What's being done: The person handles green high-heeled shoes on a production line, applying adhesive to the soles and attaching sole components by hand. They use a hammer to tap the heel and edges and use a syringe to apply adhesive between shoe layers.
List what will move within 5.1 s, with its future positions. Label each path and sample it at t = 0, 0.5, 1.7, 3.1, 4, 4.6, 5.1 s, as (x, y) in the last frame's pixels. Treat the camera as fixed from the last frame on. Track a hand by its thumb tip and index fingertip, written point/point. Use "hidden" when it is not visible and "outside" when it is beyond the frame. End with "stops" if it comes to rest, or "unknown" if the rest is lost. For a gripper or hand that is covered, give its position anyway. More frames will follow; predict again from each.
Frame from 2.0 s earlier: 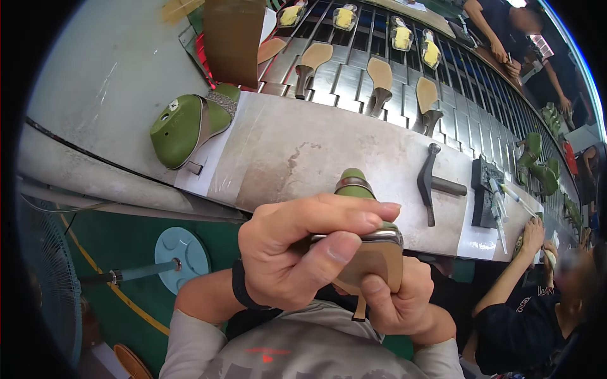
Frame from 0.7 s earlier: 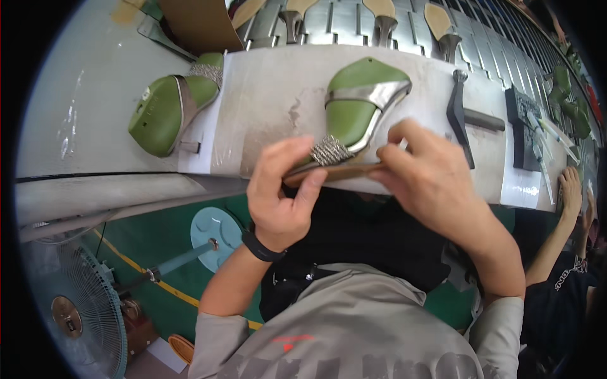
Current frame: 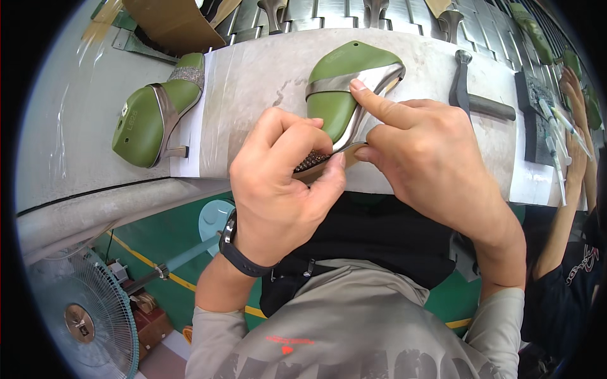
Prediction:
green lasted shoe with silver straps: (343, 99) (341, 119) (268, 151) (291, 122) (288, 127) (297, 128) (282, 140)
tan sole with silver heel: (349, 154) (368, 148) (278, 171) (312, 139) (301, 141) (319, 140) (299, 153)
left hand: (331, 154)/(326, 142) (409, 68)/(392, 37) (202, 94)/(302, 98) (247, 25)/(309, 49) (274, 27)/(314, 44) (251, 32)/(329, 59) (244, 77)/(327, 82)
right hand: (374, 155)/(391, 146) (436, 117)/(438, 109) (295, 194)/(282, 153) (325, 102)/(291, 73) (308, 90)/(285, 67) (339, 116)/(350, 108) (320, 179)/(327, 134)

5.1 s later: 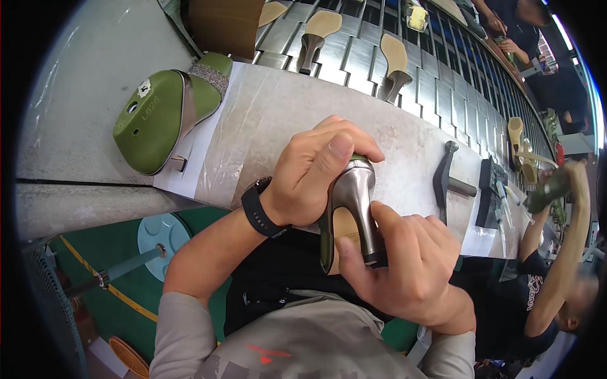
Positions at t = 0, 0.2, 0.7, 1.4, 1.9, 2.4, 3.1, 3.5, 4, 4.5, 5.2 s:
green lasted shoe with silver straps: (337, 199) (339, 204) (339, 210) (356, 215) (361, 211) (362, 212) (357, 210) (354, 182) (366, 185) (365, 191) (373, 187)
tan sole with silver heel: (349, 213) (355, 213) (355, 220) (384, 202) (387, 193) (389, 194) (385, 199) (357, 194) (358, 221) (359, 221) (361, 230)
left hand: (340, 138)/(373, 155) (356, 135)/(374, 154) (360, 152)/(375, 150) (402, 118)/(395, 142) (399, 114)/(397, 140) (403, 112)/(396, 137) (402, 119)/(397, 139) (353, 222)/(324, 164) (339, 222)/(363, 187) (356, 237)/(359, 180) (360, 215)/(371, 154)
right hand: (354, 235)/(377, 204) (357, 226)/(379, 209) (347, 227)/(374, 213) (374, 205)/(399, 219) (381, 185)/(385, 180) (372, 189)/(375, 182) (366, 213)/(368, 182) (377, 207)/(395, 154) (365, 213)/(386, 169) (384, 202)/(394, 181) (380, 221)/(395, 210)

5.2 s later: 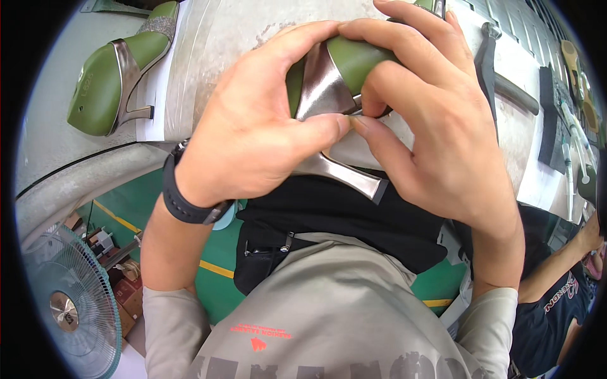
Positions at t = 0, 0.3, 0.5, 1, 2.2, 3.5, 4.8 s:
green lasted shoe with silver straps: (346, 71) (355, 65) (354, 64) (362, 63) (382, 74) (379, 72) (368, 65)
tan sole with silver heel: (337, 142) (343, 135) (341, 134) (353, 135) (378, 136) (408, 114) (353, 129)
cobbler's hammer: (496, 81) (496, 81) (496, 81) (496, 81) (526, 112) (467, 191) (464, 168)
left hand: (335, 118)/(342, 28) (326, 108)/(342, 22) (334, 111)/(344, 27) (358, 100)/(349, 31) (393, 114)/outside (406, 116)/outside (388, 68)/(379, 22)
right hand: (370, 126)/(386, 104) (383, 101)/(402, 81) (382, 114)/(388, 78) (392, 107)/(375, 3) (488, 87)/(487, 53) (425, 153)/(451, 108) (399, 160)/(404, 102)

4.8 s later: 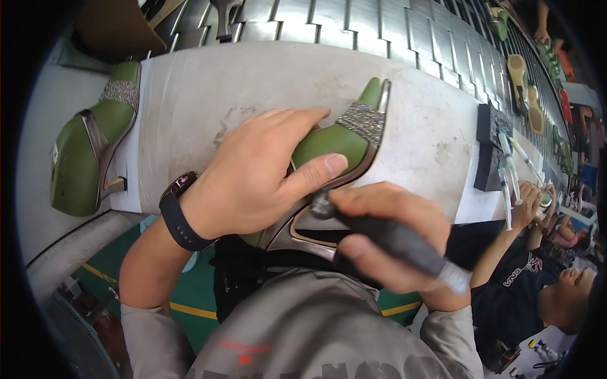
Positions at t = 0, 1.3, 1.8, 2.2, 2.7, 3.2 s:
green lasted shoe with silver straps: (318, 161) (357, 239) (311, 262) (271, 196) (268, 183) (270, 179)
tan sole with silver heel: (308, 218) (444, 260) (359, 233) (302, 162) (293, 152) (296, 153)
cobbler's hammer: (394, 237) (513, 364) (461, 346) (403, 290) (403, 261) (395, 295)
left hand: (334, 165)/(327, 112) (423, 258)/(508, 210) (375, 304)/(398, 310) (340, 232)/(320, 207) (321, 219)/(322, 212) (320, 220)/(323, 216)
right hand: (344, 240)/(346, 201) outside/(509, 310) (428, 344)/(432, 316) (373, 282)/(380, 255) (370, 265)/(374, 231) (368, 302)/(375, 269)

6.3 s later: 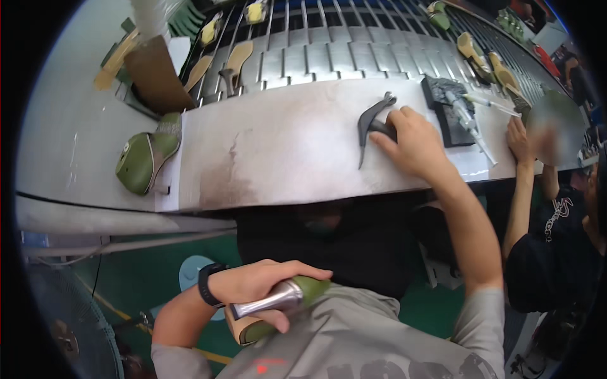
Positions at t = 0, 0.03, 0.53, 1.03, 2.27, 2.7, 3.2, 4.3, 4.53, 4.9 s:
green lasted shoe with silver straps: (285, 301) (288, 305) (314, 308) (325, 309) (315, 285) (296, 230) (346, 237) (324, 163) (350, 40) (364, 29)
tan sole with silver heel: (266, 305) (269, 310) (290, 325) (306, 329) (298, 304) (294, 249) (356, 276) (363, 204) (355, 74) (361, 49)
cobbler's hammer: (375, 125) (375, 122) (400, 258) (408, 296) (408, 238) (387, 107) (396, 110) stops
left hand: (286, 327)/(317, 259) (294, 335)/(328, 271) (316, 347)/(350, 285) (330, 345)/(364, 288) (324, 328)/(349, 258) (334, 257)/(310, 175) (362, 260)/(352, 202) (227, 244)/(222, 161) (120, 342)/(154, 303) (111, 304)/(127, 263)
right hand: (378, 129)/(394, 119) (377, 128)/(394, 120) (374, 275)/(370, 234) (378, 312)/(367, 282) (372, 285)/(348, 254) (392, 121)/(387, 91) (370, 259)/(328, 188) (387, 152)/(358, 141) (386, 40)/(377, 40) (372, 31)/(384, 28)

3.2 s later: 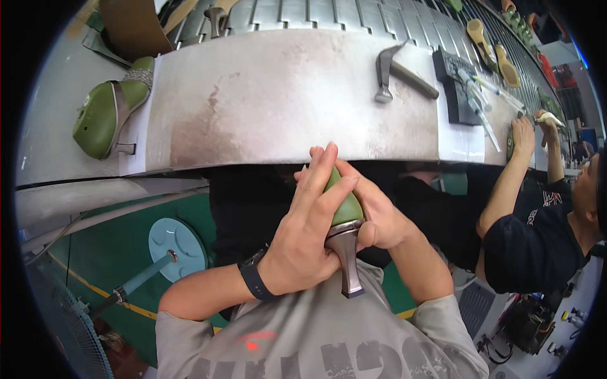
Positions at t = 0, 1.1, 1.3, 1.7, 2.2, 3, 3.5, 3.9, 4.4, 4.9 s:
green lasted shoe with silver straps: (341, 208) (325, 121) outside outside stops
tan sole with silver heel: (346, 251) (362, 172) (368, 32) (370, 12) stops
tan sole with silver heel: (219, 14) (219, 14) (219, 14) (219, 14) (230, 7) (316, 11) (326, 14) (323, 21) (338, 17) (325, 37)
green lasted shoe with silver straps: outside outside outside outside outside outside outside outside outside (213, 86)
left hand: (353, 234)/(353, 169) (208, 223)/(206, 101) unknown
right hand: (373, 237)/(320, 149) (398, 118)/(362, 102) (408, 6)/(394, 4) outside (221, 23)/(235, 7) (344, 20)/(347, 11) (342, 19)/(342, 23) (346, 33)/(344, 32) (343, 19)/(352, 15) (313, 107)/(318, 86)

